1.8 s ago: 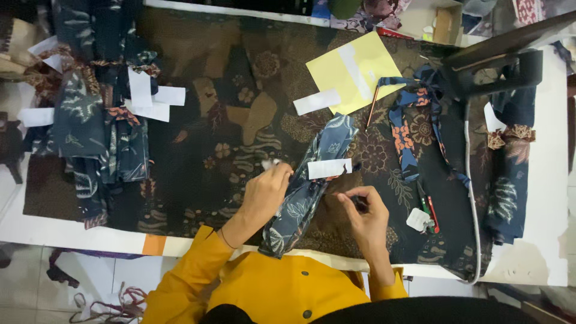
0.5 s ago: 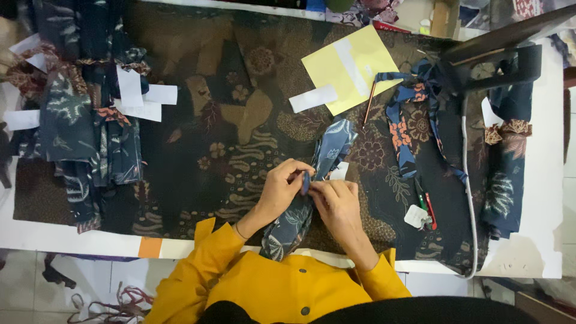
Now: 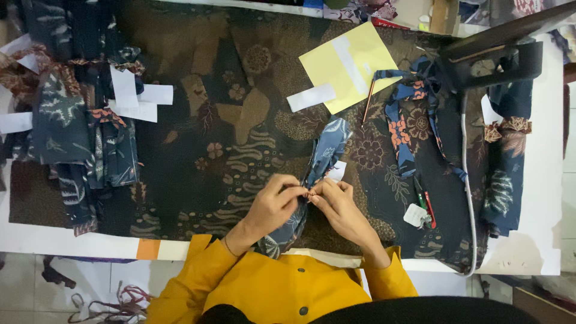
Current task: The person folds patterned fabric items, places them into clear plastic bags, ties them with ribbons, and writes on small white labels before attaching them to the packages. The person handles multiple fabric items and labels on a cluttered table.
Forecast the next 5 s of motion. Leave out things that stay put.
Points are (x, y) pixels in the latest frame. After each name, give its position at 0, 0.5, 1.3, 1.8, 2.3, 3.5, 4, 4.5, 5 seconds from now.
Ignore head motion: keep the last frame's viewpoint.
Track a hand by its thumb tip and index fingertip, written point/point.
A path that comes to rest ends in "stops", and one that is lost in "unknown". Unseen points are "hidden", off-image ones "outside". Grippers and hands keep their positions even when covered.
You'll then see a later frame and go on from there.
small navy fabric bundle: (308, 186) (306, 182) (306, 184) (304, 180) (308, 185) (314, 155) (213, 140) (118, 126) (107, 123)
white paper tag: (336, 171) (336, 164) (345, 166) (334, 160) (333, 161) (328, 163) (217, 109) (105, 55) (95, 35)
long white paper tag: hidden hidden (278, 192) (277, 183) (301, 216) (305, 189) (208, 140) (113, 92) (102, 70)
large navy leaf-print fabric roll: (507, 155) (507, 155) (507, 155) (507, 155) (507, 155) (507, 155) (507, 155) (554, 158) (447, 151)
brown patterned ribbon with white tag: (492, 131) (492, 131) (492, 131) (492, 131) (492, 131) (492, 131) (492, 131) (523, 141) (452, 156)
brown patterned ribbon: (517, 124) (517, 124) (517, 124) (517, 124) (517, 124) (517, 124) (517, 124) (555, 139) (388, 138)
left hand: (295, 195)/(301, 189) (299, 195)/(292, 193) (310, 190)/(308, 181) (297, 175)/(290, 174) (306, 196)/(304, 189) (292, 173)/(300, 154) unknown
right hand: (313, 198)/(312, 197) (311, 194)/(310, 189) (320, 181)/(306, 181) (315, 182)/(313, 179) (319, 198)/(311, 177) (327, 183)/(335, 168) (452, 203)/(482, 195) (566, 189)/outside (420, 222)/(415, 211)

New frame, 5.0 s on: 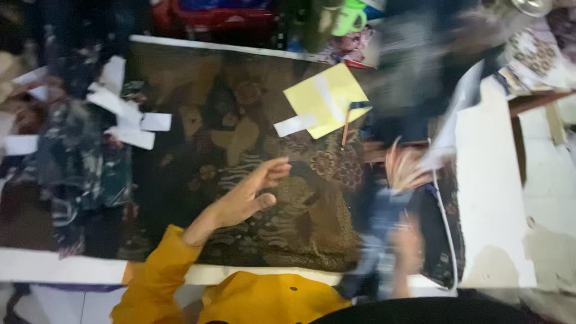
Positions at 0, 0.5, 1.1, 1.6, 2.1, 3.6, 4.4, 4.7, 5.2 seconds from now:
large navy leaf-print fabric roll: (409, 162) (239, 177) (234, 178) (236, 179) (239, 183) (241, 181) (247, 181) (194, 144) (196, 142)
brown patterned ribbon with white tag: (414, 167) (250, 158) (244, 157) (241, 170) (235, 166) (253, 170) (292, 169) (279, 187) (270, 182)
brown patterned ribbon: (358, 155) (230, 157) hidden hidden hidden hidden (252, 219) (169, 183) (156, 149)
left hand: (271, 199)/(283, 166) (232, 172)/(234, 157) (239, 179)/(226, 144) (234, 172)/(225, 158) (235, 178)/(223, 166) (224, 176)/(223, 172) (241, 192)/(228, 164) (170, 159)/(158, 128) (266, 184)/(265, 175)
right hand: (393, 226)/(389, 218) (264, 165)/(262, 153) (231, 157)/(234, 152) (250, 164)/(248, 158) (244, 170)/(238, 149) (266, 165)/(261, 153) (297, 163)/(292, 161) (291, 192)/(292, 185) (329, 136)/(336, 131)

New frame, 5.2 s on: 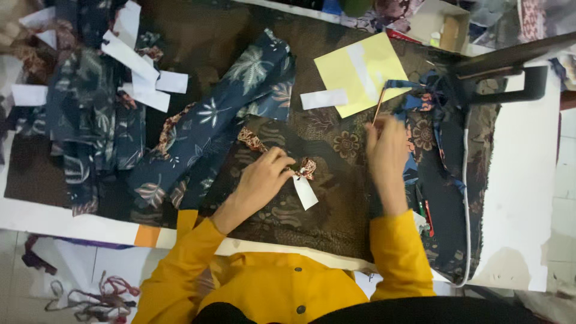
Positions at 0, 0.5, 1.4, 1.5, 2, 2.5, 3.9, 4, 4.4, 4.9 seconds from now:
brown patterned ribbon with white tag: (295, 171) (295, 161) (289, 141) (288, 140) (280, 133) stops
orange pen with clear cap: (378, 106) (401, 108) (344, 150) (330, 152) (317, 150) (314, 144) (315, 147) stops
left hand: (293, 173)/(291, 163) (289, 168)/(294, 162) (291, 146)/(292, 133) (290, 144)/(289, 135) (281, 134)/(280, 127) (279, 130)/(279, 123) stops
right hand: (366, 127)/(376, 122) (389, 134)/(388, 131) (315, 153)/(322, 150) (302, 153)/(309, 151) (292, 147)/(299, 146) (289, 143)/(296, 143) (292, 143)/(299, 144) stops

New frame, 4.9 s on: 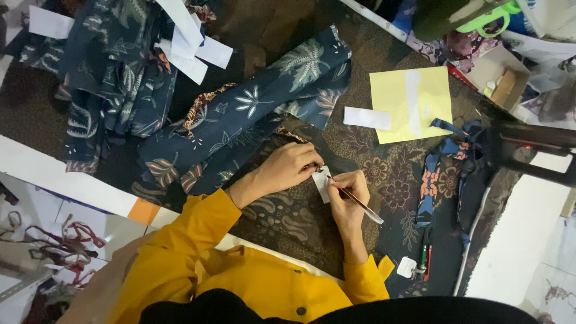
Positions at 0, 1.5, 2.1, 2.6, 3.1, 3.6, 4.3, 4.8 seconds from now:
orange pen with clear cap: (356, 201) (357, 213) (353, 211) (357, 210) (357, 212) (364, 220) stops
left hand: (313, 169)/(318, 162) (316, 172)/(317, 168) (318, 175)/(320, 166) (319, 175)/(320, 167) stops
right hand: (329, 181)/(337, 185) (329, 195)/(338, 199) (326, 195)/(334, 198) (330, 194)/(339, 197) (330, 194)/(339, 198) (335, 199)/(344, 205) stops

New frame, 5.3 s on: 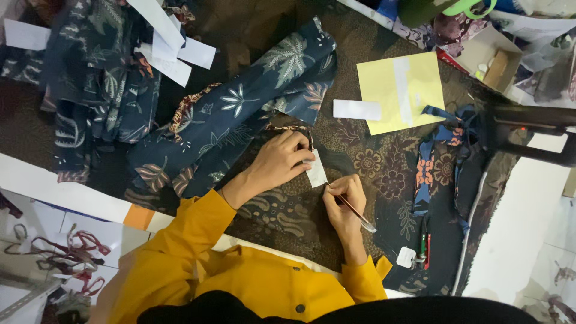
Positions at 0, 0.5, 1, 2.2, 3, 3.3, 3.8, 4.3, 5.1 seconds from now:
brown patterned ribbon with white tag: (311, 151) (296, 137) (291, 133) stops
orange pen with clear cap: (352, 209) (390, 187) (359, 118) (357, 220) (375, 212) (366, 214) (339, 220) (354, 224) (336, 227)
white paper label: (356, 110) (356, 110) (349, 115) (324, 207) (354, 191) (350, 193) (359, 182) (366, 179) (366, 179)
white paper label: hidden hidden hidden hidden (372, 188) (373, 190) (384, 186) stops
white paper label: hidden hidden hidden hidden (320, 228) (342, 178) stops
white paper label: hidden hidden hidden hidden (327, 215) (306, 220) (306, 223) (313, 217) (308, 199)
left hand: (310, 168)/(309, 159) (293, 152)/(299, 149) (283, 143)/(282, 135) (325, 236)/(321, 225) (325, 226)/(320, 193) (306, 225)/(310, 212) (302, 262)/(307, 229) (312, 265)/(310, 231) (308, 251)/(305, 228)
right hand: (327, 188)/(336, 194) (373, 174)/(359, 179) (355, 132)/(363, 120) (335, 226)/(335, 226) (357, 217)/(373, 210) (347, 218)/(366, 209) (336, 229)/(338, 212) (342, 213)/(333, 215) (309, 211)/(318, 215)

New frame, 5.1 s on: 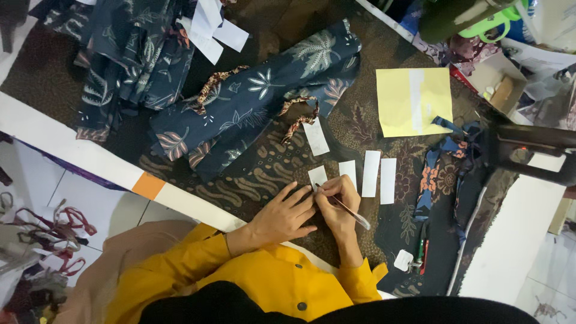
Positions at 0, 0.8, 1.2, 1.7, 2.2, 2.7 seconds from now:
right hand: (320, 190)/(328, 194) (324, 186)/(333, 192) (325, 187)/(333, 191) (326, 187)/(335, 192) stops

